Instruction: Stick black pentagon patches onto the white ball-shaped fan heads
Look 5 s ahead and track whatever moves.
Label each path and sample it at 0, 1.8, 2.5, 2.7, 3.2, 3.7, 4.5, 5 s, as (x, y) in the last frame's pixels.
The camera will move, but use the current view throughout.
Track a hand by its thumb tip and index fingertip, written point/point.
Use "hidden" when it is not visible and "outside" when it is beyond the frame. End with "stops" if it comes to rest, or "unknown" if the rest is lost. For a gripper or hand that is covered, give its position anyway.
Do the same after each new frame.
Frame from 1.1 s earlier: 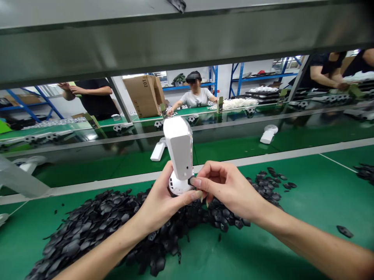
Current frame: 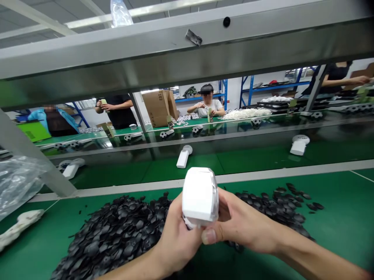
white ball-headed handheld fan: (200, 198) hidden hidden hidden (198, 156) stops
white ball-headed handheld fan: (185, 156) (185, 156) (182, 170) (183, 178) (182, 186) (186, 195) (197, 212) (208, 226)
black pentagon patch: hidden hidden hidden hidden (219, 193) (220, 181) (251, 196) (222, 186)
right hand: (203, 261)/(182, 187) (233, 195)/(230, 201) (239, 234)/(237, 232) (233, 226)/(234, 224) (218, 198)/(216, 193) (223, 183)/(218, 185) (259, 202)/(257, 215) (220, 185)/(216, 185)

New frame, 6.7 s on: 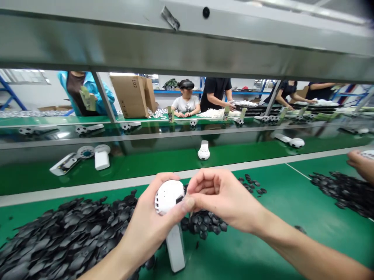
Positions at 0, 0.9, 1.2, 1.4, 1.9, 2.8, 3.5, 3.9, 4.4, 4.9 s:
white ball-headed handheld fan: (172, 222) (170, 223) (169, 221) (169, 220) (169, 221) (170, 215) (169, 217) (167, 221) (165, 215) (166, 222)
black pentagon patch: (180, 200) (178, 210) (177, 213) (176, 211) (174, 212) (175, 191) (174, 194) (173, 194) (172, 200) (172, 211)
black pentagon patch: hidden hidden hidden hidden hidden hidden hidden (197, 190) (210, 168) (208, 166)
left hand: (191, 195)/(178, 186) (189, 215)/(181, 200) (192, 204)/(180, 195) (192, 203)/(180, 194) (189, 205)/(179, 192) (186, 194)/(178, 184) (185, 194)/(178, 186) (183, 192)/(177, 189) (183, 197)/(178, 194) (180, 214)/(178, 198)
right hand: (175, 214)/(187, 197) (170, 263)/(159, 197) (172, 254)/(162, 195) (172, 249)/(161, 193) (168, 248)/(160, 191) (184, 189)/(179, 186) (190, 221)/(191, 221) (211, 186)/(203, 193) (210, 168)/(201, 163) (207, 167)/(207, 171)

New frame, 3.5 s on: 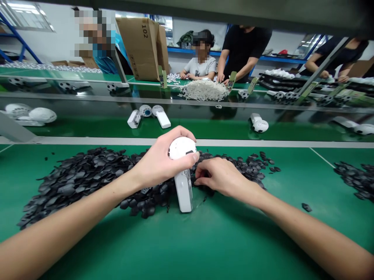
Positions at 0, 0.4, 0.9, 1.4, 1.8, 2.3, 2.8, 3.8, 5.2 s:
white ball-headed handheld fan: (183, 171) (181, 174) (180, 169) (181, 174) (197, 189) (192, 186) (188, 179) (154, 162) (161, 121)
black pentagon patch: (189, 152) (187, 153) (187, 157) (187, 166) hidden hidden hidden hidden hidden
black pentagon patch: hidden (218, 151) (242, 127) (240, 124) (195, 153) hidden hidden hidden hidden
left hand: (201, 154)/(193, 146) (199, 152)/(192, 149) (200, 156)/(193, 153) (195, 170)/(193, 157) (193, 138)/(188, 146) (202, 146)/(191, 157) (203, 153)/(193, 161) (174, 132)/(165, 127) (144, 128)/(159, 122)
right hand: (198, 179)/(199, 179) (235, 149)/(224, 154) (239, 129)/(235, 117) (238, 125)/(239, 129) (194, 153)/(201, 160) (184, 170)/(197, 173) (181, 179)/(197, 170) (199, 170)/(201, 172) (206, 138)/(203, 141)

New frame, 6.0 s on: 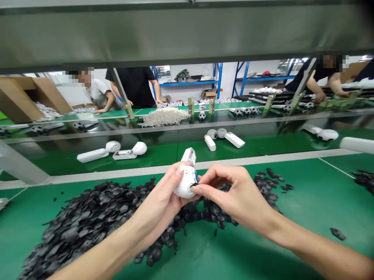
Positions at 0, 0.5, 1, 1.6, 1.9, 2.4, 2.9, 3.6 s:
white ball-headed handheld fan: (187, 175) (184, 176) (178, 178) (183, 183) (183, 184) (150, 142) (153, 148) (167, 160)
black pentagon patch: (193, 186) hidden hidden (188, 202) (186, 204) (154, 157) (160, 165) (174, 180)
left hand: (183, 163)/(194, 167) (202, 183)/(190, 170) (199, 193)/(185, 172) (206, 206)/(192, 179) (203, 203)/(189, 175) (144, 137)/(151, 137) (152, 147)/(157, 144) (170, 161)/(173, 159)
right hand: (194, 187)/(199, 193) (196, 192)/(197, 200) (189, 197)/(188, 176) (187, 212)/(180, 168) (182, 221)/(178, 168) (200, 204)/(199, 204) (196, 210)/(196, 212) (191, 188)/(192, 195)

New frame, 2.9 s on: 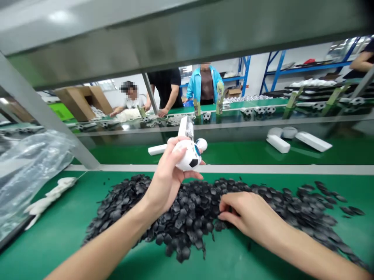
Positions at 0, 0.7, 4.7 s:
white ball-headed handheld fan: (187, 145) (199, 158) (196, 153)
black pentagon patch: (193, 163) (206, 179) hidden
left hand: (187, 144)/(190, 141) (202, 159)/(203, 157) (212, 162)/(200, 156)
right hand: (222, 212)/(223, 214) (223, 190)/(223, 197) (241, 205)/(241, 205)

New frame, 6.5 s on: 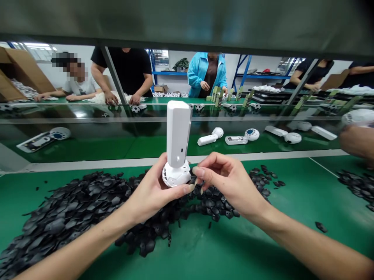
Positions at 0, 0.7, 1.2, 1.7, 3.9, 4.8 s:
white ball-headed handheld fan: (178, 145) (185, 164) (193, 176) (180, 159) (173, 141) (173, 141)
white ball-headed handheld fan: (44, 140) (44, 140) (44, 140) (44, 140) (112, 135) (150, 162)
left hand: (195, 185)/(186, 161) (196, 185)/(185, 174) (201, 208)/(189, 188) (195, 199)/(187, 179) (127, 135)/(113, 135) (148, 116)/(162, 134)
right hand: (190, 174)/(199, 176) (178, 186)/(187, 196) (176, 214)/(163, 182) (176, 197)/(168, 172) (194, 180)/(196, 179) (188, 180)/(188, 183)

